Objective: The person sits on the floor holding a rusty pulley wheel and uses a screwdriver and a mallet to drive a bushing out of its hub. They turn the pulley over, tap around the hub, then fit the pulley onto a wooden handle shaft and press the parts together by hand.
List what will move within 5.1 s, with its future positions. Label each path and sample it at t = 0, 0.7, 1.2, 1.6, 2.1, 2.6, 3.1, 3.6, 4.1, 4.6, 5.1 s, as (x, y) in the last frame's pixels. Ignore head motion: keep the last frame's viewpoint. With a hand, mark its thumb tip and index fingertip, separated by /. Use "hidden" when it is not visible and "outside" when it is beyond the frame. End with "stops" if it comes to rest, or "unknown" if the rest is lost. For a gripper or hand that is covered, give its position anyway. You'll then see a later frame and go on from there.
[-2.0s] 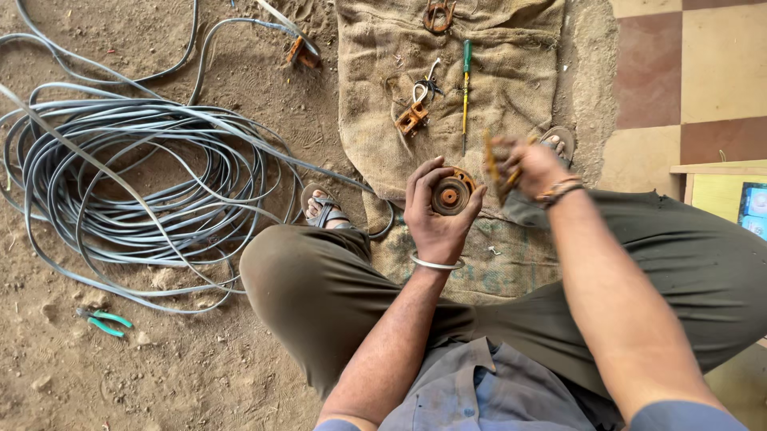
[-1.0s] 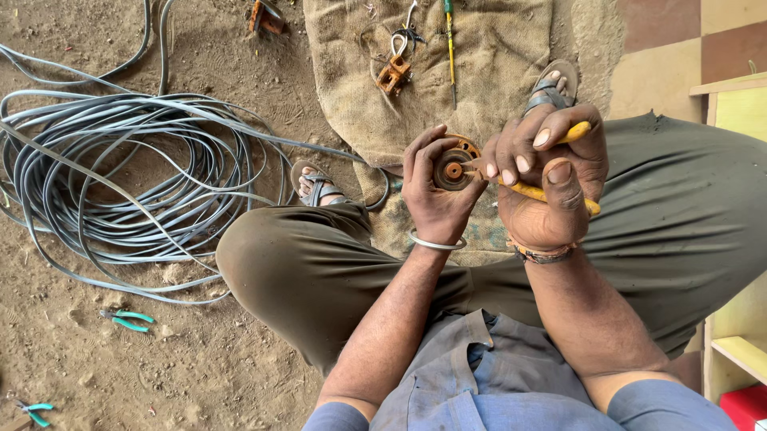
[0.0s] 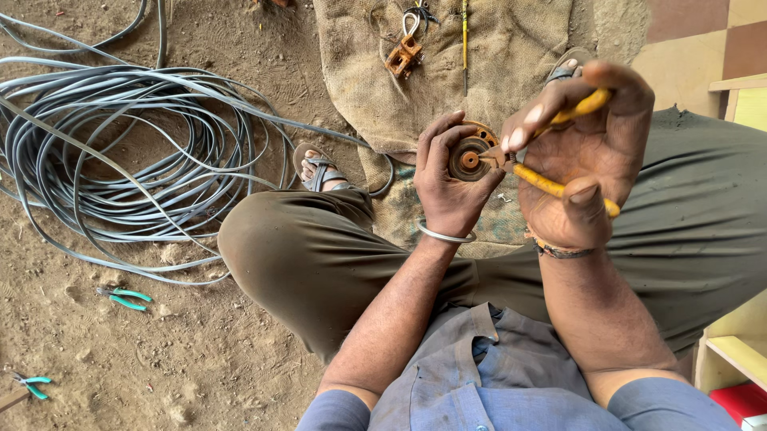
yellow-handled pliers: (537, 156) (509, 154) (489, 153) (480, 157) (478, 150) (469, 142) (460, 140) (445, 132) (442, 148) (451, 156) (451, 168)
left hand: (503, 162)/(472, 128) (504, 160)/(471, 125) (501, 155)/(468, 122) (501, 152)/(463, 121) (499, 151)/(465, 117) (503, 151)/(466, 117) (505, 152)/(467, 118) (503, 149)/(463, 115) (498, 149)/(459, 117) (498, 155)/(462, 121) (501, 157)/(464, 123)
right hand: (583, 191)/(594, 79) (592, 208)/(606, 99) (572, 210)/(580, 121) (589, 189)/(547, 135) (576, 200)/(557, 117) (563, 201)/(584, 94) (565, 192)/(571, 92) (563, 159)/(557, 97) (562, 164)/(554, 103) (568, 160)/(555, 97) (572, 161)/(565, 103)

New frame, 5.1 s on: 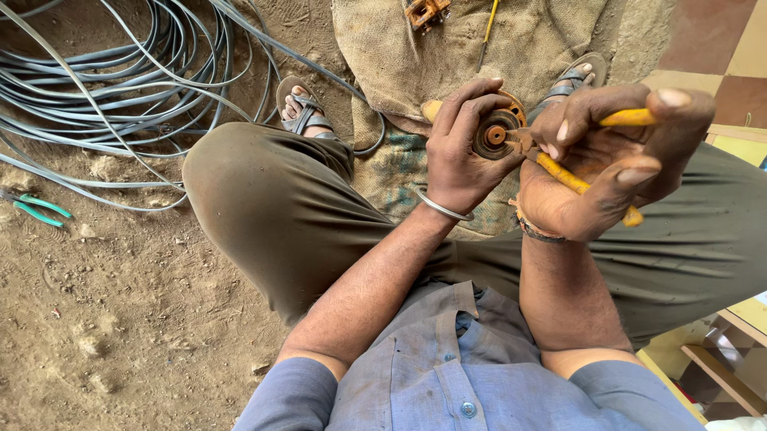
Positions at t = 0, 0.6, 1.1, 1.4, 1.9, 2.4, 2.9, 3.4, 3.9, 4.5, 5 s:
rusty pulley wheel on shaft: (496, 134) (500, 137) (500, 136) (499, 134) (504, 139) (492, 140) (421, 112) (458, 101) (483, 58) (475, 133) (469, 124)
yellow-handled pliers: (561, 148) (578, 104) (564, 88) (572, 101) (566, 111) (646, 41) (501, 113) (482, 107) stops
green-handled screwdriver with yellow shaft: (490, 20) (490, 20) (490, 20) (490, 20) (490, 20) (490, 20) (490, 20) outside outside hidden hidden
left hand: (529, 146)/(506, 100) (530, 147)/(509, 103) (535, 143)/(508, 104) (534, 142)/(505, 103) (531, 149)/(512, 108) (527, 148)/(500, 112) (459, 94)/(417, 77) (501, 94)/(454, 63) (511, 73)/(475, 22) (500, 141)/(486, 104) (504, 137)/(483, 90)
right hand: (648, 171)/(648, 105) (676, 32)/outside outside (671, 49)/outside (641, 47)/outside outside (484, 69)/(518, 56) (478, 12)/(496, 12) outside (706, 205)/(669, 191) (555, 206)/(554, 173)

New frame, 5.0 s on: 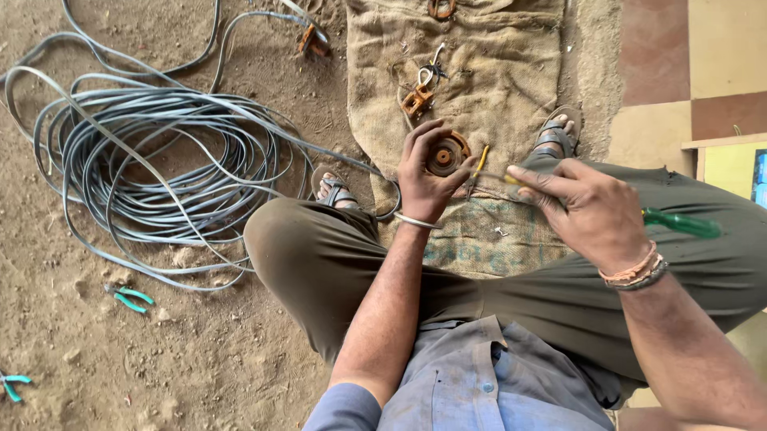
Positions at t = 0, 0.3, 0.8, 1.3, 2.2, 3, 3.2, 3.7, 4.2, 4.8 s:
green-handled screwdriver with yellow shaft: (587, 200) (579, 195) (572, 192) (560, 206) (520, 206) (544, 204) (527, 200) (531, 202) (531, 212) (533, 207)
left hand: (474, 160)/(447, 129) (481, 160)/(450, 126) (487, 169)/(453, 122) (481, 156)/(448, 117) (476, 150)/(440, 118) (479, 154)/(441, 120) stops
right hand: (524, 200)/(511, 172) (520, 190)/(502, 167) (522, 188)/(503, 162) (521, 198)/(497, 170) (513, 207)/(489, 174) (506, 194)/(490, 173) (511, 193)/(486, 173) (518, 195)/(491, 175) (514, 205)/(487, 178) (515, 200)/(486, 175)

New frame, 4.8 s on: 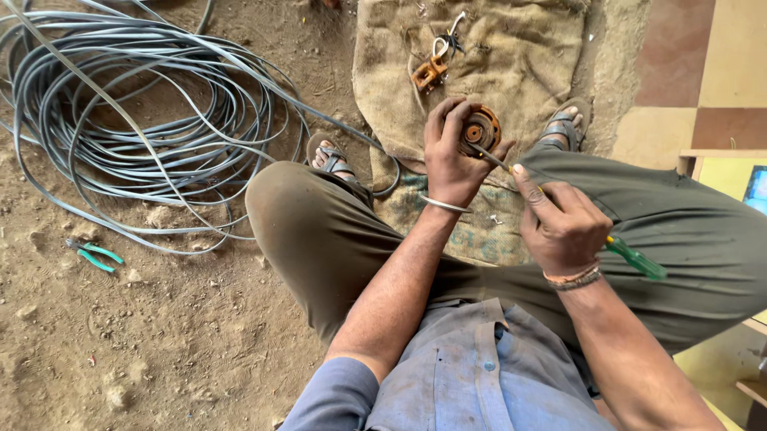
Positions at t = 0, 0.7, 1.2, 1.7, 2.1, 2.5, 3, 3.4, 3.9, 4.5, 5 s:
rusty pulley wheel on shaft: (476, 132) (477, 134) (474, 135) (482, 141) (490, 156) stops
green-handled screwdriver with yellow shaft: (563, 208) (555, 211) (694, 210) (551, 247) (660, 111) (607, 85) (606, 80) (632, 77) (638, 78) (574, 80) (574, 70)
left hand: (509, 144)/(474, 104) (508, 145)/(475, 107) (491, 155)/(475, 103) (514, 147)/(473, 127) (519, 157)/(502, 132) (503, 150)/(505, 120) (507, 148)/(507, 126) (504, 142)/(501, 125) (501, 143)/(495, 128) (499, 151)/(488, 114) (501, 150)/(499, 121)
right hand: (535, 196)/(514, 168) (531, 197)/(515, 171) (734, 173)/(689, 184) (563, 243)/(538, 244) (691, 97)/(651, 97) (653, 71)/(604, 85) (672, 65)/(614, 85) (665, 67)/(607, 92) (663, 65)/(606, 95) (637, 54)/(584, 92) (626, 41)/(580, 75)

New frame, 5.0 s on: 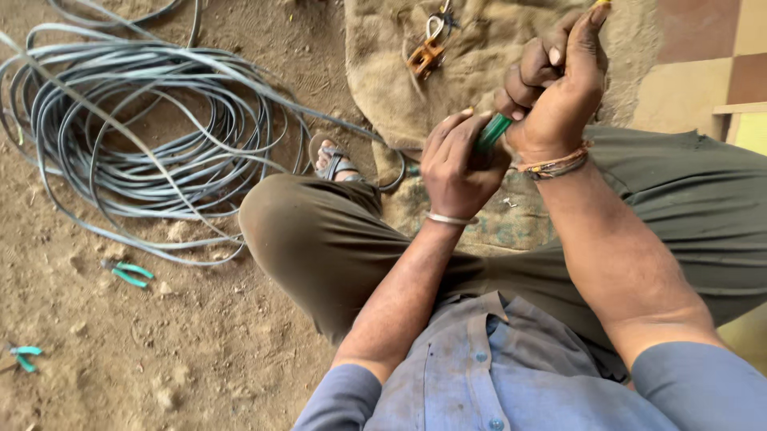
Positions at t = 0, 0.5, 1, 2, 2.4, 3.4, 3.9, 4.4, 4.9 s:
rusty pulley wheel on shaft: (481, 152) (476, 156) (478, 155) (479, 150) (474, 154) (480, 139) (487, 142) (476, 135) (478, 135)
green-handled screwdriver with yellow shaft: (566, 50) (585, 70) (599, 65) (635, 71) (614, 70) (577, 220) (578, 214) (545, 215) (545, 225)
left hand: (496, 143)/(488, 114) (493, 146)/(489, 119) (495, 149)/(489, 125) (496, 140)/(486, 120) (492, 147)/(482, 125) (512, 147)/(495, 111) (521, 160)/(501, 112) (508, 141)/(482, 106) (513, 144)/(481, 106)
right hand: (622, 12)/(573, 55) (643, 44)/(584, 81) (669, 26)/(602, 71) (671, 64)/(607, 90) (660, 50)/(596, 82) (600, 256)/(584, 215) (603, 239)/(580, 211) (559, 239)/(545, 213) (547, 244)/(546, 210)

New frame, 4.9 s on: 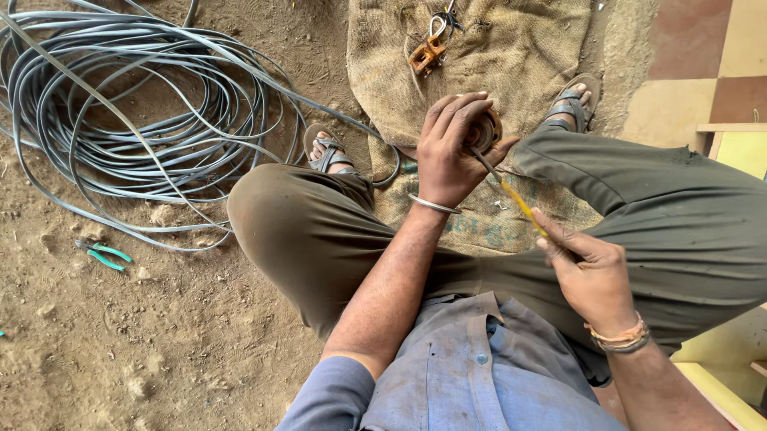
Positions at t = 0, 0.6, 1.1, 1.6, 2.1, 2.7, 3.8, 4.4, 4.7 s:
rusty pulley wheel on shaft: (481, 131) (494, 139) (468, 131) (473, 129) (483, 134) (479, 132) (478, 135) (473, 142) (446, 137)
green-handled screwdriver with yellow shaft: (539, 225) (648, 212) (576, 199) (573, 195) (587, 202) (572, 205) (569, 136) (477, 123) (637, 81)
left hand: (514, 142)/(486, 101) (524, 164)/(494, 103) (508, 134)/(474, 93) (509, 130)/(474, 93) (517, 138)/(485, 100) (509, 131)/(476, 96) (509, 131)/(480, 100) (487, 137)/(475, 104) (477, 135)/(461, 95)
right hand: (540, 244)/(541, 210) (662, 227)/(646, 191) (590, 221)/(582, 182) (610, 225)/(569, 189) (627, 245)/(576, 195) (610, 240)/(572, 202) (558, 182)/(564, 159) (476, 154)/(493, 150) (623, 131)/(640, 137)

